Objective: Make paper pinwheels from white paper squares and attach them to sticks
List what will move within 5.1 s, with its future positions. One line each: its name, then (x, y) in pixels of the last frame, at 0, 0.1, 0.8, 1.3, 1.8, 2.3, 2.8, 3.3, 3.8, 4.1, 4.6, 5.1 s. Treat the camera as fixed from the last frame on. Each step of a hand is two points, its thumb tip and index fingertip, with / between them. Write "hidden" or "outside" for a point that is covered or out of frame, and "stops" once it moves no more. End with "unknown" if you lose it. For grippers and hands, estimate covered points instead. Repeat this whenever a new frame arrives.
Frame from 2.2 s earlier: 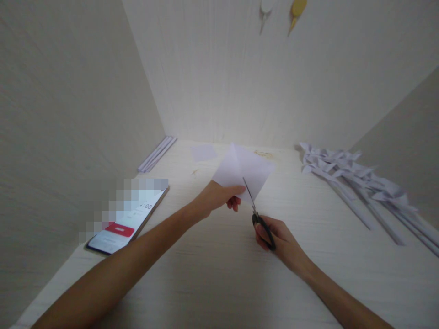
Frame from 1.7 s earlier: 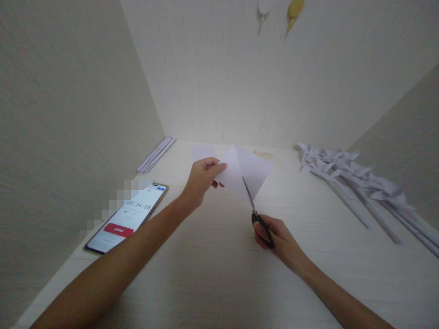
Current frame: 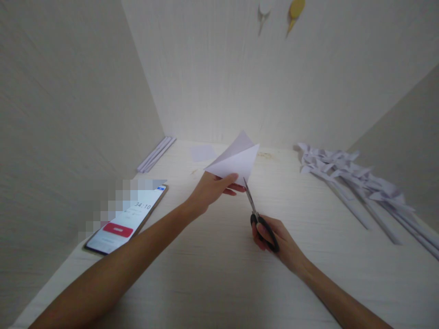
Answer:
creased white paper square: (237, 158) (237, 158) (238, 160) (238, 160) (238, 160) (242, 165) (243, 166) (248, 173) (247, 172) (246, 172) (243, 169) (241, 170)
left hand: (240, 175)/(241, 174) (240, 176)/(241, 174) (240, 177)/(241, 173) (241, 178)/(241, 175) (242, 178)/(242, 177) (245, 182)/(247, 184) (246, 183)/(247, 188) (251, 191)/(253, 190) (250, 191)/(251, 192) (250, 192)/(250, 191) (233, 173)/(232, 174) (243, 187)/(242, 180)

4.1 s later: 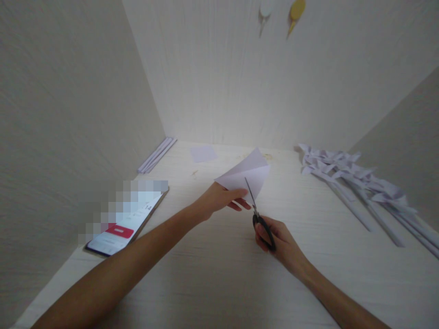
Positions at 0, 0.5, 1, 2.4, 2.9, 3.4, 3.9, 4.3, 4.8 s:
creased white paper square: (247, 173) (244, 170) (242, 171) (229, 156) stops
left hand: (251, 193)/(251, 192) (234, 174)/(233, 175) (243, 188)/(242, 181) (236, 173)/(238, 171) stops
right hand: (255, 223)/(262, 239) (257, 222)/(263, 238) (258, 222)/(260, 236) (252, 226)/(253, 239) stops

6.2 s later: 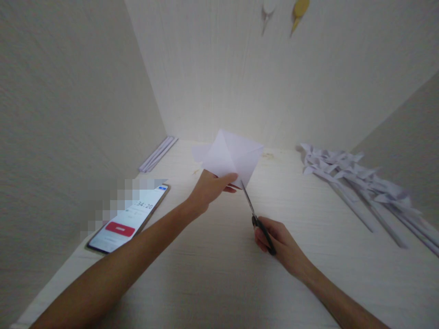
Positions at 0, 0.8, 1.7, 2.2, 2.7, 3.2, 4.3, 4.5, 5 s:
creased white paper square: (233, 157) (235, 158) (239, 163) (239, 163) (244, 168) (245, 170) (248, 170) (248, 169) (231, 154)
left hand: (239, 175)/(240, 172) (241, 176)/(240, 172) (245, 181)/(245, 180) (244, 183)/(245, 183) (246, 190)/(248, 190) (246, 191)/(248, 190) (235, 172)/(234, 175) (242, 183)/(245, 182) (235, 169)/(233, 160)
right hand: (253, 227)/(261, 241) (253, 227)/(263, 242) (254, 225)/(263, 242) (254, 224)/(262, 241) (254, 225)/(262, 242) (254, 224)/(261, 241) (257, 222)/(263, 238) stops

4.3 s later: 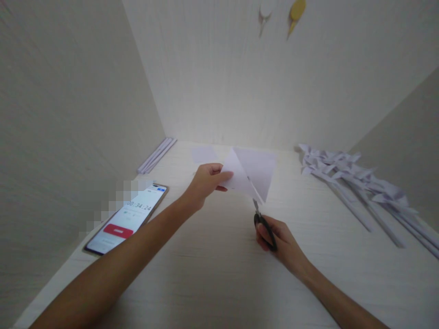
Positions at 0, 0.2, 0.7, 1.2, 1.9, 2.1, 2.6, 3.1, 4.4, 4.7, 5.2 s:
creased white paper square: (247, 171) (247, 170) (230, 155) (233, 157) (234, 159) (234, 158) (235, 159) (235, 159) (250, 171) stops
left hand: (234, 173)/(233, 176) (242, 184)/(244, 182) (234, 169)/(232, 161) (238, 172)/(235, 164) (238, 172)/(235, 164) (238, 173)/(235, 165) (238, 173)/(235, 164) (237, 173)/(237, 169) (248, 185)/(249, 177) stops
right hand: (257, 223)/(263, 239) (260, 222)/(263, 240) (258, 224)/(256, 237) (252, 227)/(258, 243) (251, 227)/(259, 243) (252, 228)/(258, 243) (252, 228)/(259, 243) (252, 226)/(260, 242) (256, 224)/(254, 239) (257, 224)/(253, 237) (255, 224)/(255, 241)

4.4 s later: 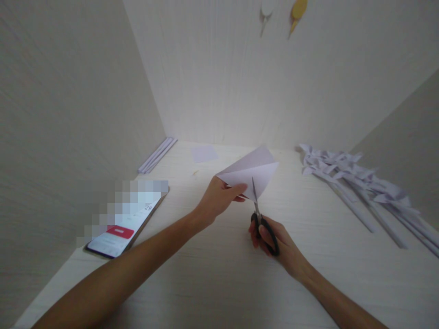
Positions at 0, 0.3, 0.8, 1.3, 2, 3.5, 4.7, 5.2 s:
left hand: (249, 185)/(250, 178) (251, 186)/(251, 180) (249, 187)/(250, 180) (249, 186)/(250, 180) (249, 186)/(249, 179) (250, 189)/(252, 184) (252, 193)/(254, 189) (252, 193)/(253, 189)

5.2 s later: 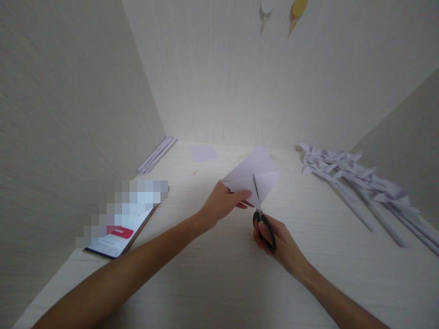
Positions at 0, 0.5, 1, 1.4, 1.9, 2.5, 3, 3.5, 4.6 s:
creased white paper square: (253, 175) (231, 161) (239, 190) stops
black-handled scissors: (260, 211) (255, 214) (275, 200) (271, 199) stops
left hand: (252, 192)/(254, 189) (232, 170)/(231, 165) (242, 199)/(240, 196) (247, 204)/(244, 204) (244, 203)/(240, 211) (244, 202)/(240, 209) (247, 204)/(243, 213) (247, 205)/(244, 206) (248, 205)/(242, 209)
right hand: (257, 221)/(258, 235) (251, 224)/(257, 239) (256, 209)/(260, 212) (250, 210)/(257, 210) stops

